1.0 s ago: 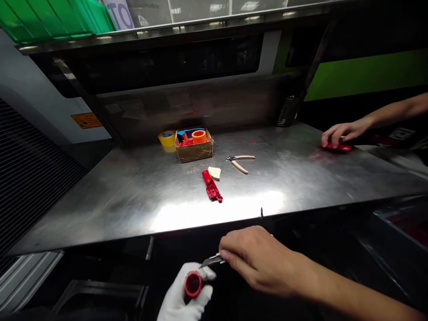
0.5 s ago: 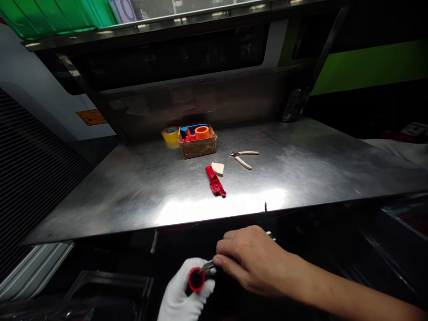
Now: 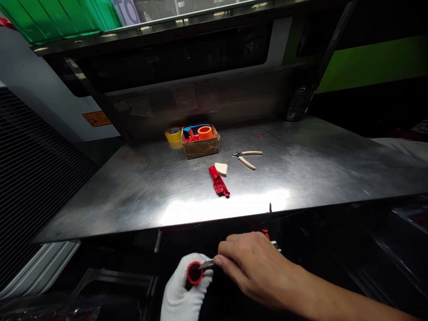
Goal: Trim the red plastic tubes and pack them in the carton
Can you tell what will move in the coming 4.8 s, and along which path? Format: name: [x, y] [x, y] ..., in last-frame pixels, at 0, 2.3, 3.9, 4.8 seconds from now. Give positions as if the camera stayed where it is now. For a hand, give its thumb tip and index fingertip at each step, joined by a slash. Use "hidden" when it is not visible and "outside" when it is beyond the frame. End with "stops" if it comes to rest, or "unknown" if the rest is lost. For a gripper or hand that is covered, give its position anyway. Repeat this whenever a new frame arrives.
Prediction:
red plastic tube: [194, 275] [189, 267] hidden [194, 264]
metal utility knife: [211, 263] [206, 263] [210, 254] [219, 239]
left hand: [213, 266]/[212, 271] [205, 263]/[199, 256] unknown
right hand: [218, 258]/[232, 270] [214, 256]/[223, 269] [216, 252]/[221, 261] [216, 251]/[220, 253]

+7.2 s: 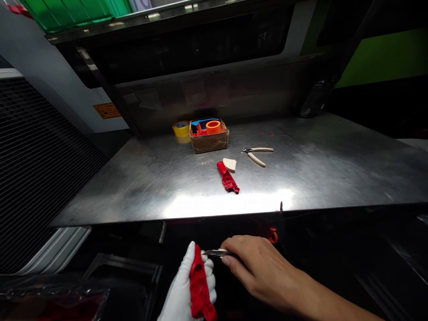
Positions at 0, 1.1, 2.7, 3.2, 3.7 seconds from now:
red plastic tube: [199, 285] [185, 267] [196, 280] [189, 286] [186, 283]
metal utility knife: [218, 253] [234, 158] [202, 264] [199, 282] [206, 229]
white wedge-shaped sponge: [230, 164] [231, 167] [193, 257] [187, 272] [195, 226]
left hand: [195, 245]/[203, 261] [180, 235]/[195, 254] [199, 238]/[195, 254] [193, 241]/[194, 263] [190, 241]/[205, 258]
right hand: [228, 260]/[228, 266] [232, 164]/[238, 161] [214, 295]/[205, 285] [209, 289]/[201, 282] [213, 234]/[209, 232]

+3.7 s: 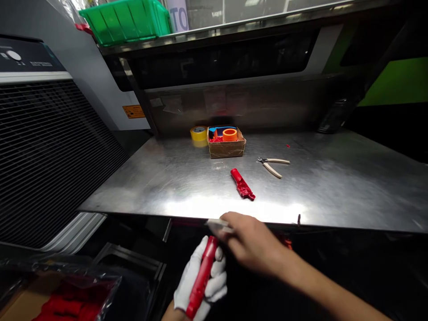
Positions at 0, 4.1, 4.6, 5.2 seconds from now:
red plastic tube: [242, 185] [202, 238] [210, 258] [215, 259]
metal utility knife: [224, 229] [228, 240] [237, 244] [232, 252]
white wedge-shaped sponge: [217, 224] [260, 179] stops
left hand: [207, 239]/[220, 257] [181, 239]/[187, 218] [226, 258]/[222, 255] [234, 258]/[229, 259]
right hand: [231, 234]/[227, 232] [218, 256]/[215, 247] [247, 244]/[246, 248] [241, 251]/[246, 261]

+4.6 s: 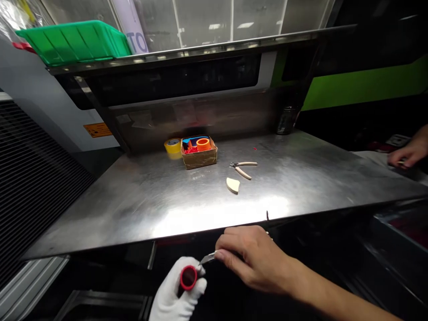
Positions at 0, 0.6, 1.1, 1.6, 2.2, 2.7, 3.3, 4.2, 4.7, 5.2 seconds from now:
red plastic tube: [187, 279] [192, 279] [188, 273] [188, 270] [194, 282] [190, 277] [185, 276] [193, 271] [188, 276] [185, 274]
metal utility knife: [211, 257] [208, 266] [205, 269] [199, 282] [208, 254] [205, 266] [200, 272] [204, 260] [203, 264] [201, 267]
left hand: [203, 275]/[200, 272] [211, 272]/[207, 274] [206, 267]/[201, 271] [206, 267]/[201, 266] [212, 283]/[211, 275] [205, 273]/[202, 268] [197, 273]/[193, 264] [204, 266]/[203, 265] [203, 271]/[202, 273] [199, 270]/[195, 266]
right hand: [220, 254]/[221, 259] [216, 264]/[222, 272] [213, 266]/[220, 279] [205, 282]/[214, 284] [213, 262]/[212, 262] [213, 260]/[220, 272] [209, 265]/[215, 278] [196, 282]/[201, 268] [211, 256]/[213, 266] [207, 263]/[212, 275]

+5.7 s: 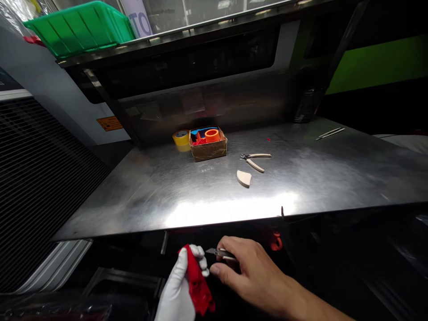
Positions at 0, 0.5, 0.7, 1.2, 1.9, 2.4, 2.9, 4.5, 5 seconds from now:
red plastic tube: [198, 284] [192, 288] [195, 291] [199, 292] [203, 293] [204, 294] [207, 291] [191, 285] [191, 286]
metal utility knife: [222, 254] [212, 260] [214, 265] [215, 265] [214, 265] [221, 259] [219, 261] [197, 294] [201, 272]
white wedge-shaped sponge: [244, 178] [244, 178] [244, 178] [244, 178] [244, 178] [244, 178] [244, 178] [186, 278] [191, 260]
left hand: [186, 250]/[196, 250] [188, 248]/[200, 260] [196, 252]/[205, 264] [201, 253]/[206, 266] [201, 263]/[193, 251] [198, 253]/[203, 271] [200, 251]/[208, 255] [191, 247]/[191, 265] [196, 255]/[199, 264]
right hand: [215, 267]/[224, 270] [220, 260]/[221, 269] [222, 262]/[223, 270] [222, 263]/[224, 270] [232, 265]/[227, 273] [219, 267]/[230, 273] [214, 276]/[220, 278] [211, 295]/[196, 287] [210, 295]/[195, 286]

